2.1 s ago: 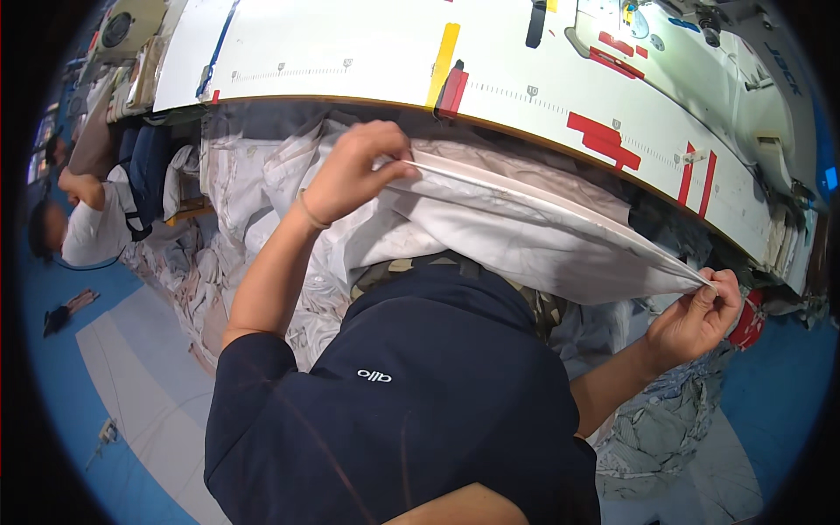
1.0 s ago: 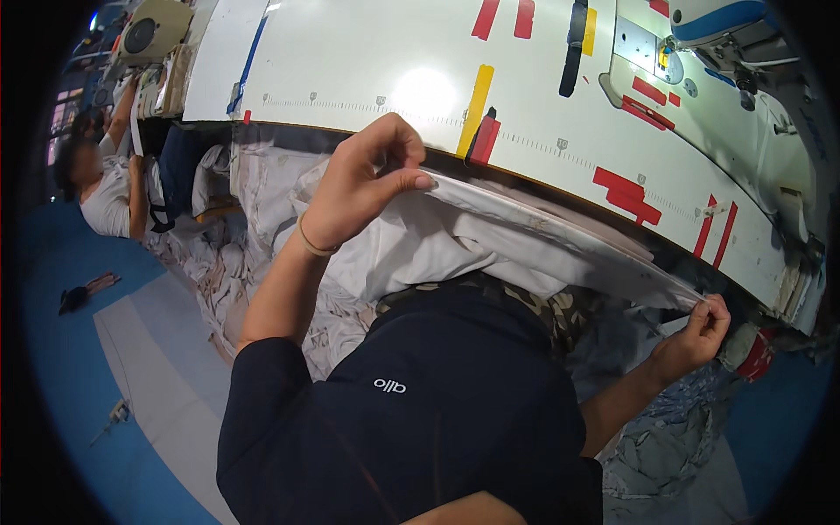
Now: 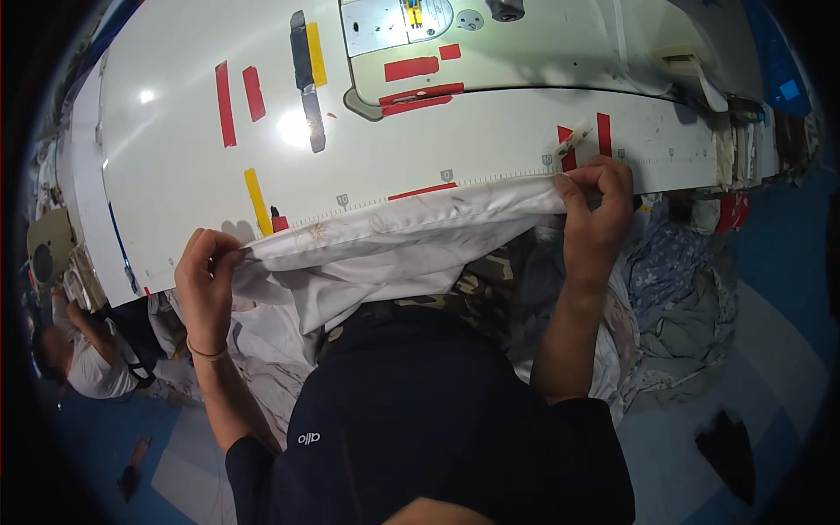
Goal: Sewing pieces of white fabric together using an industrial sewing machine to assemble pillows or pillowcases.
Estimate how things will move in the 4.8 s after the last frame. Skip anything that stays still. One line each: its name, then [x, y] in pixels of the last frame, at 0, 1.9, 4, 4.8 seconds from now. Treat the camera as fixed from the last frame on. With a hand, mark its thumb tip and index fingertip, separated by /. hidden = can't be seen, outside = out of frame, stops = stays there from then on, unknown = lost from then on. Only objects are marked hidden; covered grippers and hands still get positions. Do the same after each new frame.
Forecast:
white floral pillowcase: [387, 249] [340, 268] [444, 178] [445, 175]
left hand: [232, 257]/[229, 252] [276, 228]/[274, 223] [394, 31]/[388, 10] [415, 79]/[421, 44]
right hand: [559, 182]/[575, 182] [549, 165]/[560, 142] outside outside

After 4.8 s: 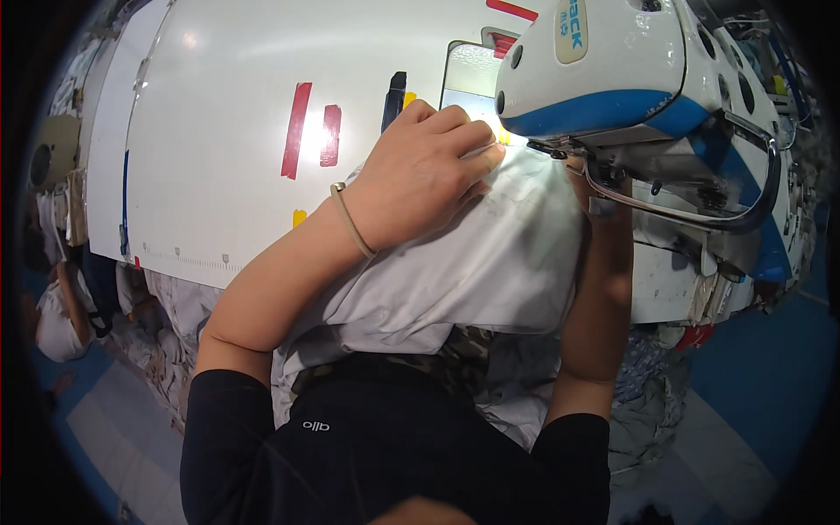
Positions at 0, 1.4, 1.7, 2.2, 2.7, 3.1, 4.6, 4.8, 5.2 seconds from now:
white floral pillowcase: [466, 269] [456, 270] [455, 272] [450, 270] [451, 267] [451, 265] [296, 206] [340, 165] [333, 140]
left hand: [478, 186]/[497, 159] [481, 198]/[482, 178] [477, 198]/[480, 178] [472, 185]/[496, 157] [469, 177]/[496, 151] [472, 178]/[498, 150] unknown
right hand: [597, 126]/[590, 110] [563, 166]/[564, 139] [565, 182]/[560, 152] [601, 180]/[609, 164] [607, 162]/[611, 134] [600, 155]/[615, 126] [451, 324]/[452, 293] [429, 326]/[430, 292] [428, 331]/[425, 299]

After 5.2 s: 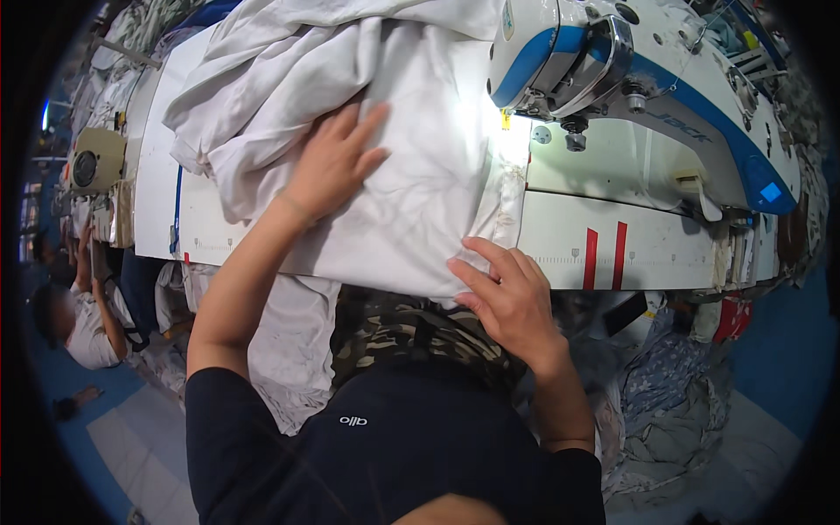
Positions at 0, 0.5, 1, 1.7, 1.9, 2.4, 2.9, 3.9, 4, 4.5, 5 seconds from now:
white floral pillowcase: [374, 138] [359, 176] [354, 228] [357, 232] [367, 230] [364, 214] [363, 202] [358, 184] [361, 180] [358, 160] [355, 163]
left hand: [382, 158]/[381, 107] [329, 246]/[328, 204] [371, 330]/[381, 318] [444, 332]/[451, 311] [441, 363]/[444, 368] [302, 224]/[296, 224] [292, 235]/[290, 229] [485, 213]/[501, 183] [486, 212]/[502, 182] [490, 191]/[507, 161] [477, 237]/[503, 199]
right hand: [461, 301]/[457, 266] [509, 307]/[508, 290] [471, 328]/[473, 320] [468, 336]/[468, 335] [476, 339]/[475, 339] [472, 346]/[475, 353] [484, 348]/[481, 341] [511, 362]/[504, 359] [511, 362]/[504, 358] [516, 348]/[510, 342] [509, 339]/[503, 335]

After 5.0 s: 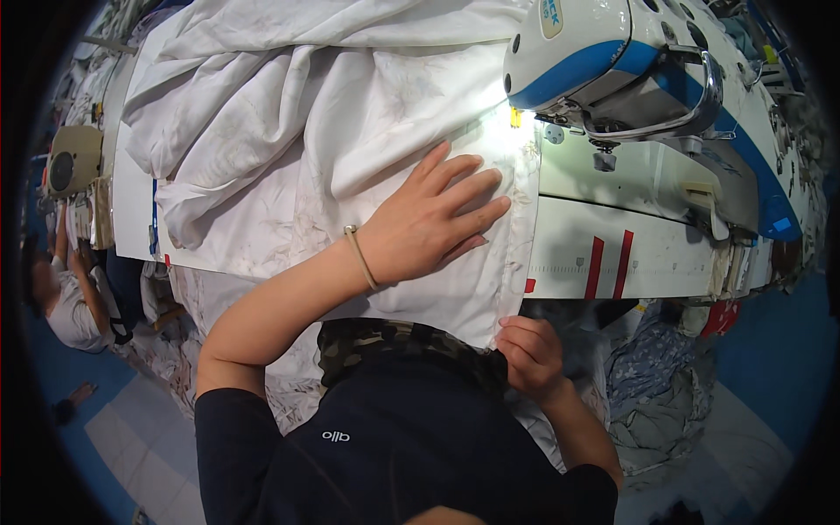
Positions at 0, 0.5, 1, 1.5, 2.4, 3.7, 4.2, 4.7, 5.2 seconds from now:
white floral pillowcase: [344, 157] [345, 146] [343, 146] [345, 129] [334, 130] [324, 96] [319, 95] [325, 77] [327, 84]
left hand: [477, 242]/[508, 204] [481, 197]/[512, 164] [487, 232]/[514, 191] [475, 222]/[509, 185] [479, 219]/[508, 181] [476, 147]/[502, 120] [460, 193]/[495, 167] [449, 171]/[491, 151] [468, 163]/[498, 144]
right hand: [507, 345]/[501, 343] [518, 326]/[513, 318] [517, 314]/[513, 309] [524, 296]/[521, 291] [537, 254]/[526, 247] [530, 192]/[528, 189] [537, 190]/[530, 188] [554, 175]/[543, 170] [551, 174]/[540, 161]

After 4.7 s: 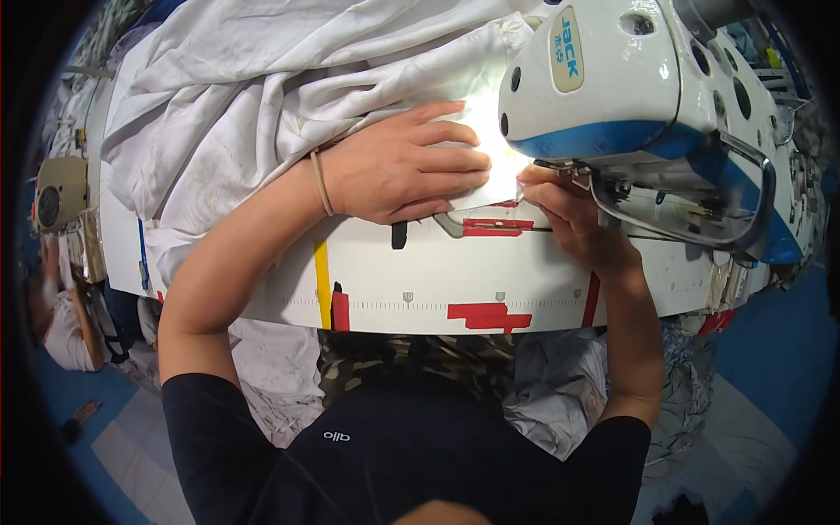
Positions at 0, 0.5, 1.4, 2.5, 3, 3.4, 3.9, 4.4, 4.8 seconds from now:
white floral pillowcase: [302, 105] [303, 116] [307, 110] [298, 104] [295, 105] [290, 109] [292, 116] stops
left hand: [439, 204]/[483, 181] [459, 195]/[491, 175] [450, 188]/[489, 180] [445, 183]/[480, 180] [451, 195]/[495, 185] [444, 204]/[503, 189] [441, 205]/[501, 190] [449, 189]/[493, 176] [459, 175]/[497, 161]
right hand: [550, 199]/[538, 195] [547, 202]/[535, 191] [542, 194]/[546, 178] [552, 193]/[541, 164] [558, 195]/[543, 169] [563, 192]/[552, 166] [560, 194]/[533, 177] [565, 189]/[537, 178] [572, 186]/[557, 161]

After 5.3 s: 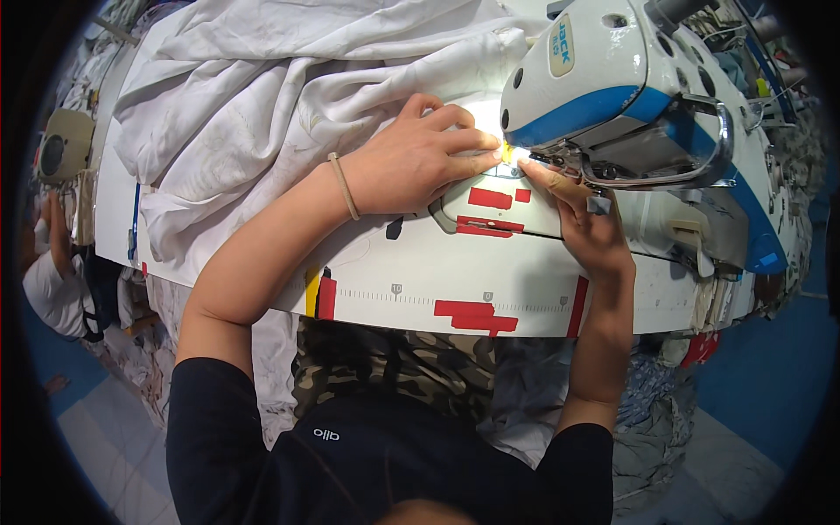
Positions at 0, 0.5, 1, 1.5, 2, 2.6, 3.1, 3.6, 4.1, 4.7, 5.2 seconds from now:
white floral pillowcase: [302, 105] [301, 115] [274, 269] [333, 291] [452, 306] [462, 285] [461, 290] [454, 286] [377, 238] [367, 246] [377, 234]
left hand: [454, 177]/[493, 163] [245, 58]/[257, 44] [193, 303]/[198, 226] [246, 275]/[249, 270] [440, 240]/[477, 203] [490, 242]/[509, 180] [493, 237]/[510, 174] [494, 233]/[508, 175] [309, 96]/[318, 91] [475, 220]/[495, 176] [477, 224]/[499, 173]
right hand: [563, 202]/[553, 173] [569, 179]/[553, 162] [389, 348]/[393, 306] [385, 338]/[374, 311] [606, 268]/[601, 234] [597, 193]/[603, 172] [596, 201]/[603, 169] [594, 196]/[604, 167] [515, 291]/[527, 260] [519, 295]/[536, 277] [589, 245]/[594, 234]

